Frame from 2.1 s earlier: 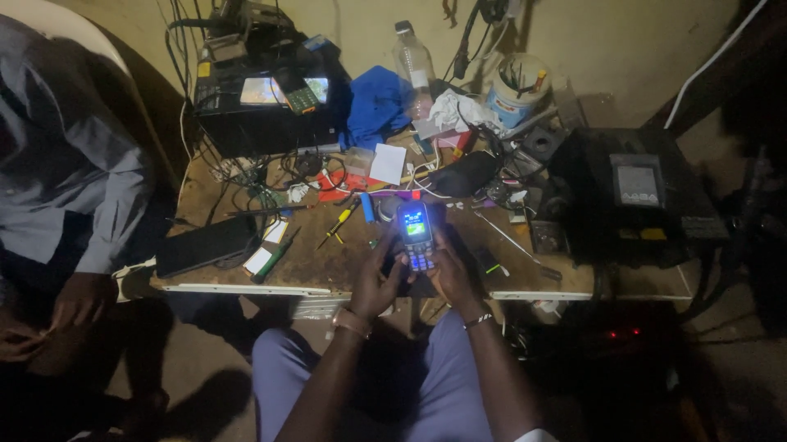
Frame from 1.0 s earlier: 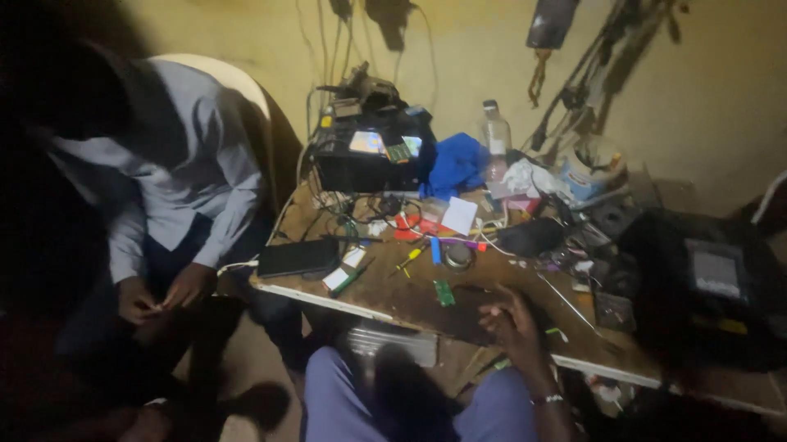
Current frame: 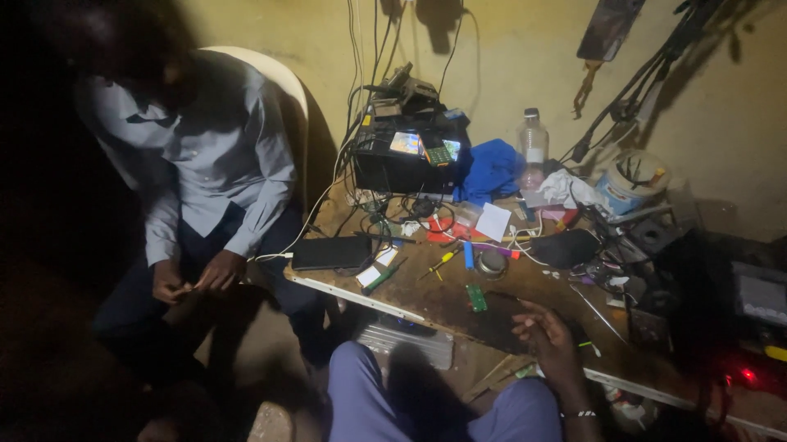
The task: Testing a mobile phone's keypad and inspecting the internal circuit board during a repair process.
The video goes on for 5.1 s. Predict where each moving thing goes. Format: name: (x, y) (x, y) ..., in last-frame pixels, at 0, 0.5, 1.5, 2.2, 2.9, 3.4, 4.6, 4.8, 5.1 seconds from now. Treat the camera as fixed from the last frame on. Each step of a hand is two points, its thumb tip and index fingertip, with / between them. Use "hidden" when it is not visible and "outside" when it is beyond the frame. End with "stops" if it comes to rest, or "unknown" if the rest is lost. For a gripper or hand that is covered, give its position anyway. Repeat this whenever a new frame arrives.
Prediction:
small green circuit board: (476, 298) (476, 298) (476, 298) (477, 308) (462, 298) (460, 306) (507, 368) (505, 366) (497, 373)
left hand: (173, 275)/(180, 259) (303, 277)/(310, 256) (463, 381)/(467, 368) (490, 312)/(478, 284) (466, 317)/(464, 285) (478, 324)/(465, 289) (517, 393)/(514, 317) (518, 389)/(511, 318) (508, 393)/(506, 321)
right hand: (528, 319)/(522, 304) (528, 317)/(522, 302) (531, 321)/(524, 307) (524, 325)/(527, 304) (511, 315)/(510, 292) (527, 316)/(523, 303) (546, 364)/(534, 358) (543, 365)/(531, 360) (536, 368)/(526, 365)

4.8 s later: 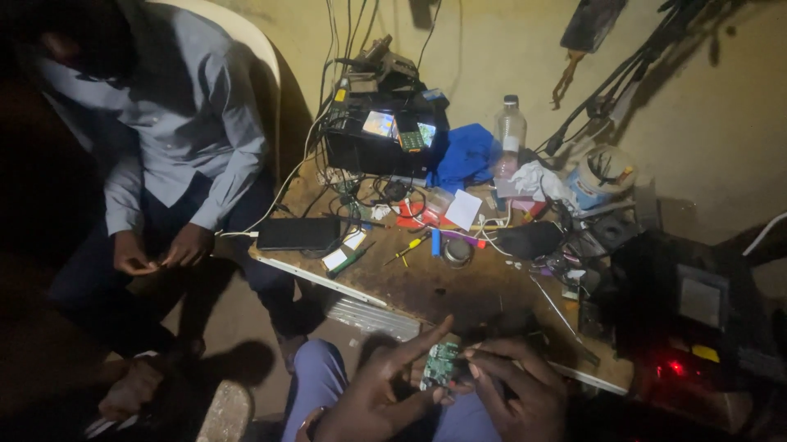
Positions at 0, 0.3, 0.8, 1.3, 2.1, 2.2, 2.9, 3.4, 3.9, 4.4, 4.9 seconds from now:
small green circuit board: (440, 365) (432, 371) (408, 408) (409, 374) (410, 348) (416, 357) (511, 356) (497, 351) (499, 352) (503, 350) (467, 306)
dark phone with green keypad: (409, 133) (409, 133) (409, 133) (409, 133) (409, 133) (409, 133) (397, 136) (460, 160) (433, 142) (416, 133) (416, 137)
left hand: (444, 391)/(449, 320) (436, 394)/(445, 323) outside/(421, 361) (412, 397)/(425, 331) (417, 365)/(419, 328) (431, 384)/(431, 336) (394, 156)/(399, 166) (448, 174)/(444, 183) (427, 148)/(429, 167) (414, 140)/(411, 160) (457, 261)/(450, 265)
right hand: (476, 365)/(465, 359) (470, 367)/(461, 363) (449, 395)/(444, 389) (443, 367)/(438, 358) (422, 361)/(421, 353) (425, 359)/(418, 354) (520, 357)/(517, 348) (504, 353)/(505, 344) (507, 353)/(503, 345) (510, 351)/(508, 342) (471, 309)/(479, 307)

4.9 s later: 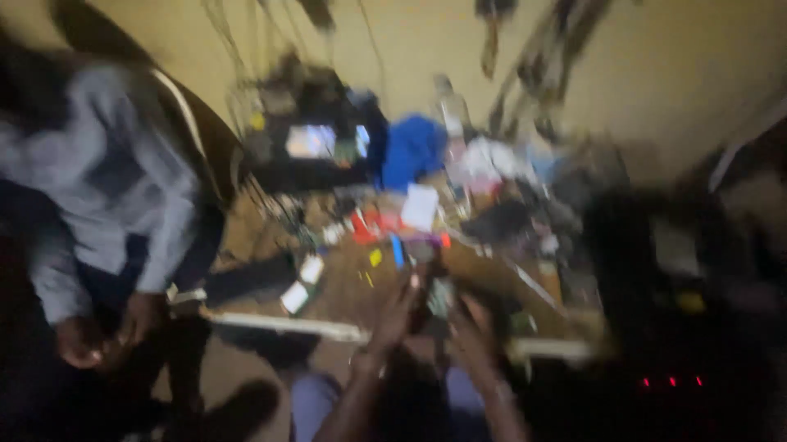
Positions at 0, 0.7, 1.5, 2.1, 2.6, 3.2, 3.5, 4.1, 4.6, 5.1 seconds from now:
small green circuit board: (440, 298) (411, 291) (406, 349) (409, 357) (411, 361) (422, 378) (426, 383) (424, 395) (417, 403) (416, 401)
left hand: (414, 260)/(413, 260) (407, 301)/(400, 273) (407, 370)/(407, 327) (409, 381)/(409, 334) (414, 384)/(412, 334) (428, 416)/(421, 355) (436, 428)/(419, 366) outside/(411, 351) outside/(408, 374) outside/(409, 375)
right hand: (446, 299)/(457, 292) (450, 311)/(449, 295) (435, 371)/(433, 363) (438, 378)/(435, 373) (454, 365)/(457, 366) (438, 399)/(444, 361) (442, 399)/(441, 380) (455, 403)/(445, 392) (436, 436)/(446, 401) (440, 428)/(449, 402)

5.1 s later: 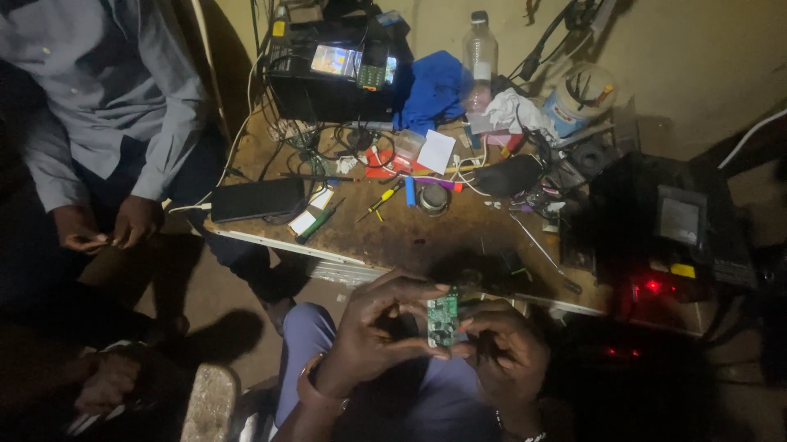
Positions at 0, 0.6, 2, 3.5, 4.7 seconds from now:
small green circuit board: (441, 319) (445, 315) (401, 238) stops
left hand: (445, 353)/(443, 290) (442, 354)/(446, 284) (405, 257)/(400, 221) (404, 253)/(409, 217) (404, 248)/(402, 213)
right hand: (458, 348)/(468, 327) (464, 327)/(463, 321) (409, 250)/(418, 232) (415, 244)/(415, 233) (404, 251)/(414, 233)

